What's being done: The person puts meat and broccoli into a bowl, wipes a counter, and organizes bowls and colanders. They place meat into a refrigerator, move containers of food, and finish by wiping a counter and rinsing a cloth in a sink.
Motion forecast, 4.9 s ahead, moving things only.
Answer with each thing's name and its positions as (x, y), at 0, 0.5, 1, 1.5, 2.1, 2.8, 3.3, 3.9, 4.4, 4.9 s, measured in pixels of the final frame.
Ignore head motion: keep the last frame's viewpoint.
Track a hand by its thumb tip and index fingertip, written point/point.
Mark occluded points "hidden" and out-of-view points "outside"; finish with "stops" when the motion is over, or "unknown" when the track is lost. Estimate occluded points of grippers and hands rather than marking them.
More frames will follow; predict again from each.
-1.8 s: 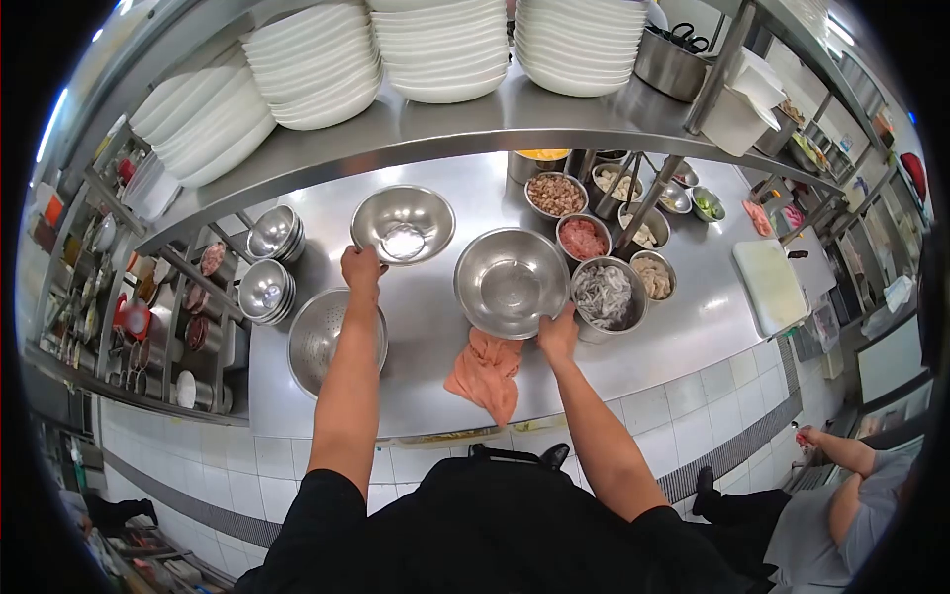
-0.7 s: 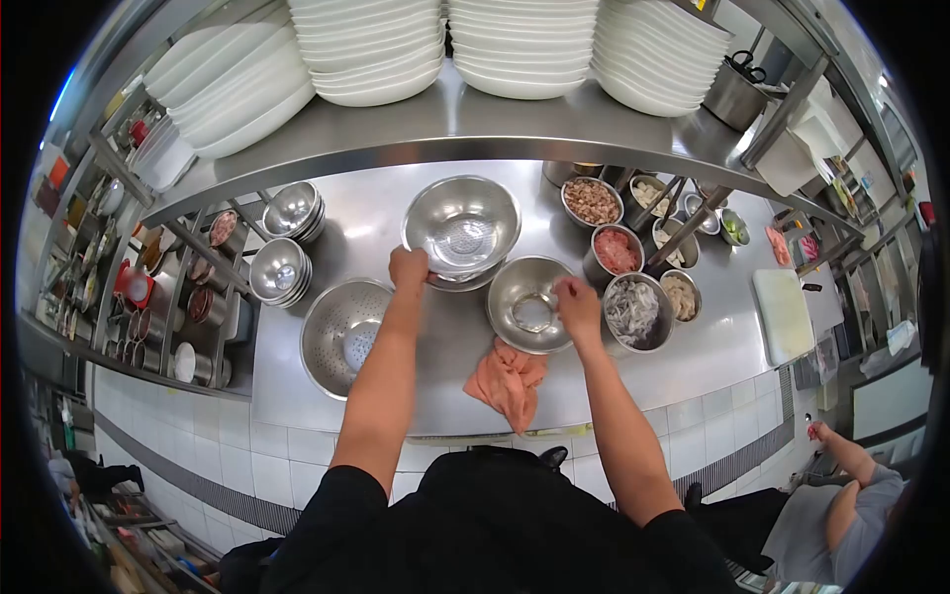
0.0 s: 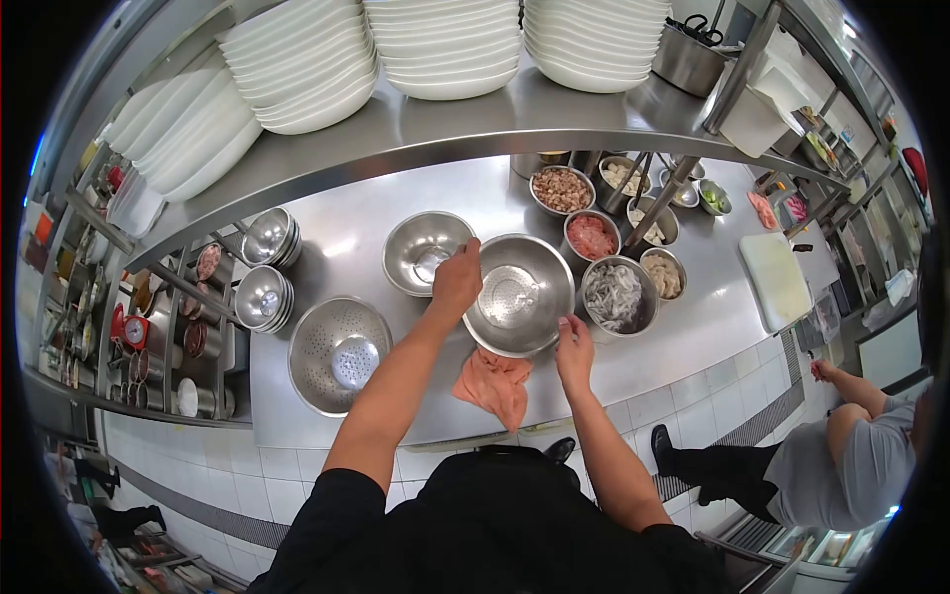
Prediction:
shiny steel colander bowl: (517, 294) (516, 300) (513, 288) (511, 288) (516, 296) (585, 252) (732, 380) (762, 409) (771, 392) (754, 375)
steel colander bowl: hidden hidden hidden hidden hidden (510, 300) (640, 307) (767, 218) (763, 210) (763, 210)
left hand: (473, 259)/(472, 247) (482, 248)/(479, 239) (477, 255)/(474, 242) (461, 262)/(460, 245) (466, 273)/(455, 264) (470, 307)/(473, 303) (584, 278)/(582, 276) (753, 225)/(749, 219) (757, 232)/(753, 234) (734, 361)/(734, 352)
right hand: (564, 318)/(567, 316) (575, 321)/(562, 323) (560, 316)/(558, 312) (557, 320)/(563, 316) (562, 314)/(566, 322) (624, 295)/(620, 291) (735, 423)/(734, 417) (767, 436)/(765, 434) (778, 419)/(775, 419) (775, 405)/(767, 407)

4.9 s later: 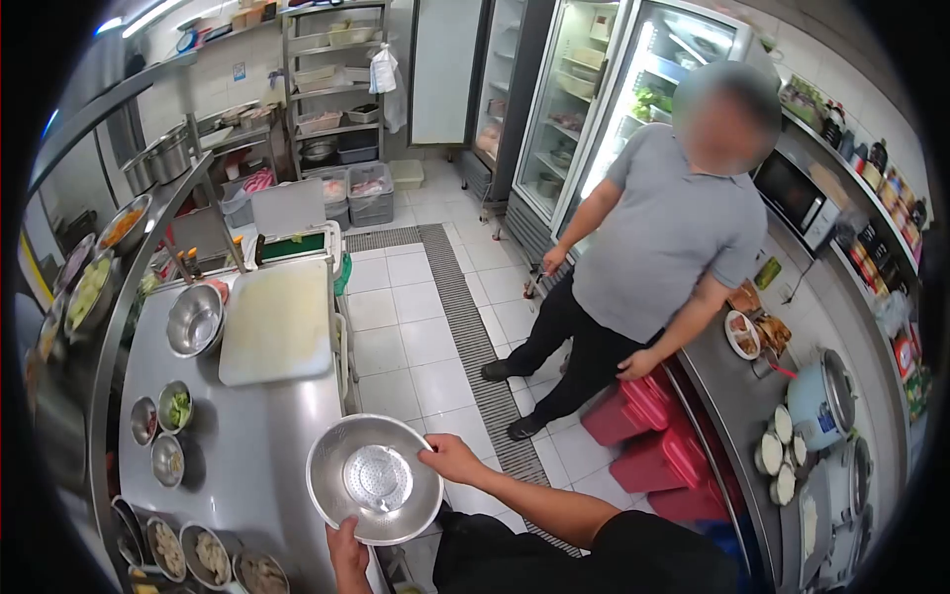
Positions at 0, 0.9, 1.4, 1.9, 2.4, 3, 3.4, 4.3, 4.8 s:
shiny steel colander bowl: (374, 478) outside outside hidden hidden outside outside outside hidden
left hand: (354, 515)/(342, 494) outside outside outside unknown
right hand: (421, 447)/(422, 451) (507, 544)/(510, 543) (512, 528)/(511, 528) (534, 529)/(537, 529) outside outside outside outside unknown

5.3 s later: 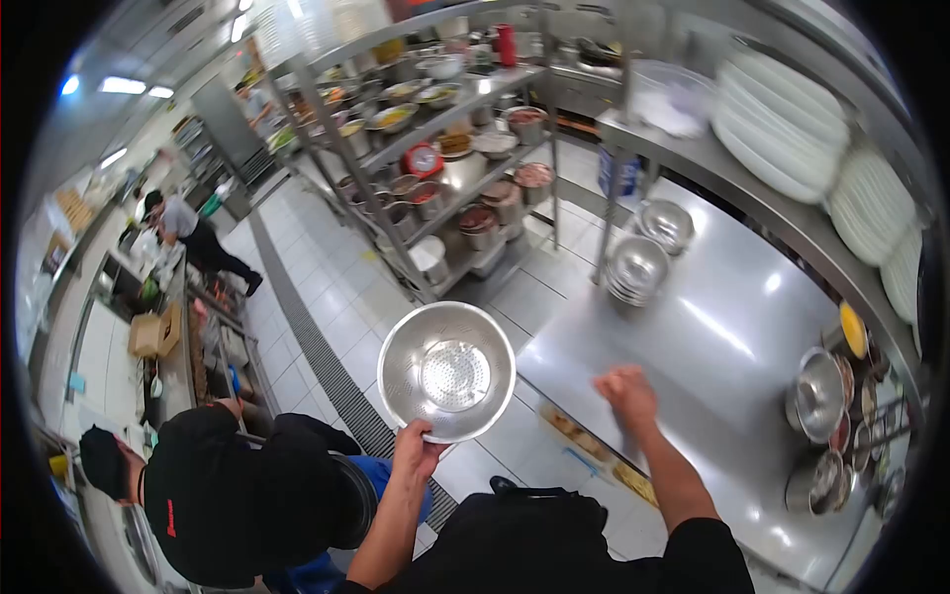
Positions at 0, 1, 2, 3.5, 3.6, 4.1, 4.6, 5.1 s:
shiny steel colander bowl: (447, 371) (304, 264) (313, 175) (340, 135) stops
large steel bowl of chicken pieces: hidden (332, 136) (332, 136) (238, 176) (227, 183) (220, 181) (208, 182) (184, 210)
left hand: (430, 422)/(432, 403) (290, 273)/(295, 274) (293, 176)/(295, 176) (243, 203)/(246, 205) (234, 208)/(236, 210) (225, 203)/(228, 205) (212, 198)/(214, 200) (191, 216)/(191, 221)
right hand: (604, 382)/(610, 380) (444, 282)/(449, 285) (313, 200)/(318, 203) (281, 188)/(287, 192) (302, 201)/(304, 204) (300, 212)/(303, 215) (275, 187)/(277, 189) (261, 185)/(262, 187)

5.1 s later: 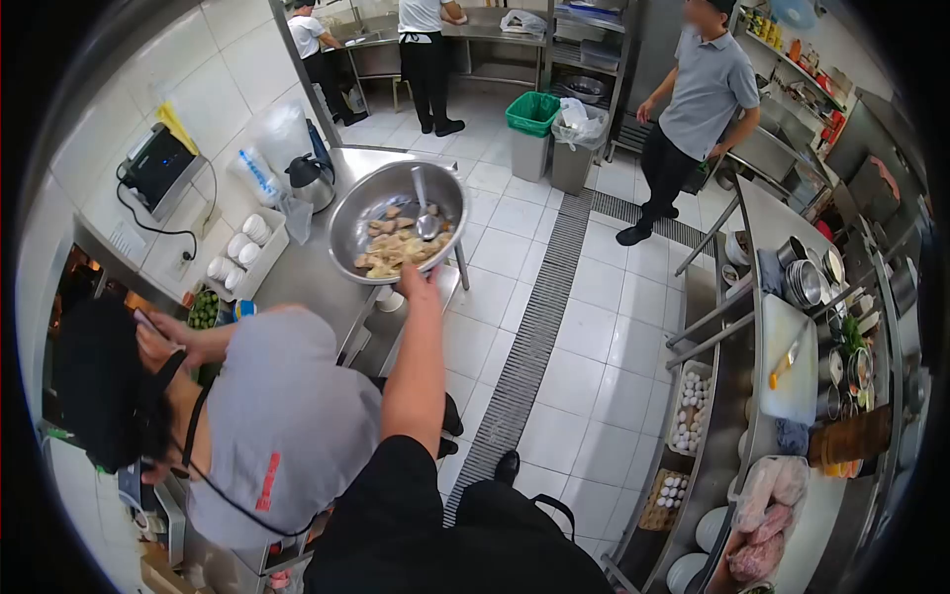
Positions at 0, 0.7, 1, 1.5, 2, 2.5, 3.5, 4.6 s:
large steel bowl of chicken pieces: (398, 221) (395, 192) hidden hidden hidden hidden hidden hidden
left hand: (413, 258)/(404, 259) (547, 402)/(545, 400) outside unknown
right hand: (614, 580)/(611, 581) outside outside outside outside unknown

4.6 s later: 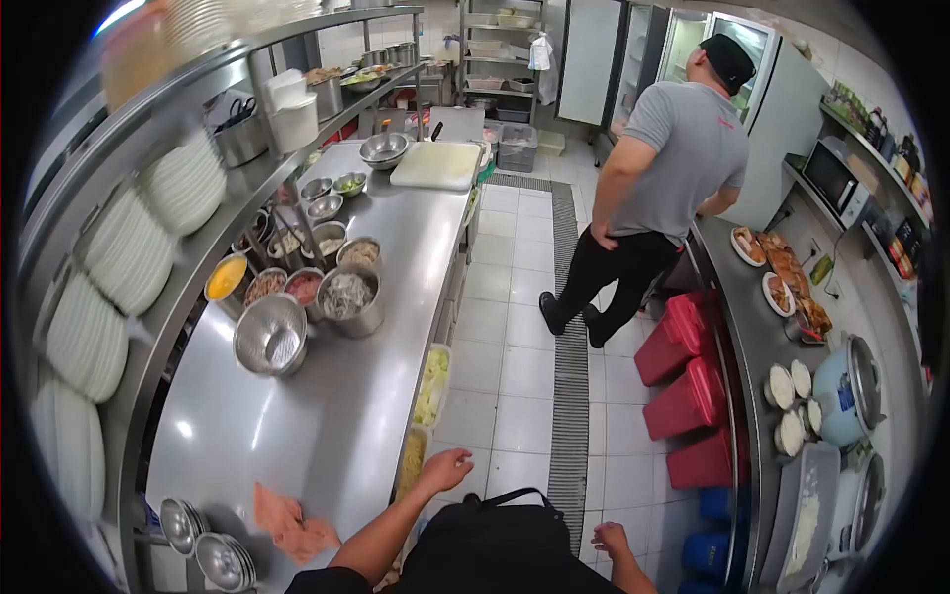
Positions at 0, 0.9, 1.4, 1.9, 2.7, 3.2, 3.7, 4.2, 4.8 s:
left hand: (470, 461)/(467, 451) (502, 261)/(497, 264) (476, 159)/(472, 158) (468, 157)/(458, 156) (511, 117)/(510, 117) (514, 100)/(513, 102) (492, 84)/(490, 86) (459, 68)/(459, 71) (436, 67)/(435, 71)
right hand: (594, 526)/(592, 528) (524, 244)/(522, 248) (508, 187)/(507, 192) (518, 183)/(518, 189) (566, 183)/(566, 187) (559, 149)/(558, 152) (541, 121)/(542, 123) (523, 118)/(523, 120) (509, 106)/(508, 109)

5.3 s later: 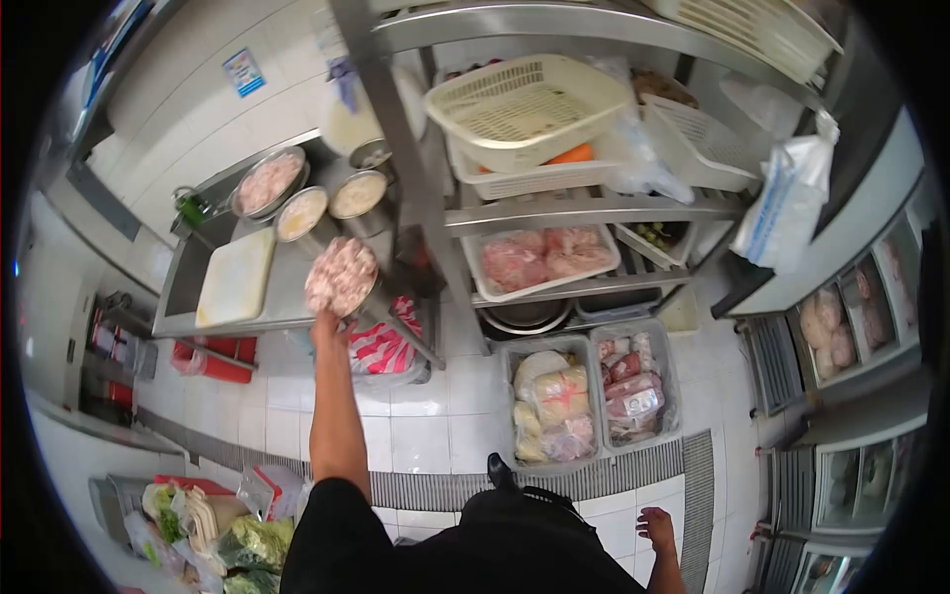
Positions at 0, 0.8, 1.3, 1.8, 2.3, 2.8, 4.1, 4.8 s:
steel pot of raw meat: (346, 281) (681, 384) (849, 330) (894, 263) (894, 262) (894, 262) hidden hidden
left hand: (331, 306)/(329, 299) (655, 407)/(653, 398) (835, 326)/(835, 326) (889, 251)/(888, 251) (884, 249)/(882, 252) (666, 451)/(660, 453) (461, 476)/(462, 475) (472, 497)/(471, 495)
right hand: (646, 509)/(642, 510) (716, 576)/(713, 574) (715, 575)/(710, 574) (771, 535)/(766, 534) (763, 533)/(759, 533) (761, 529)/(754, 530) (672, 475)/(673, 483) (819, 243)/(816, 237)

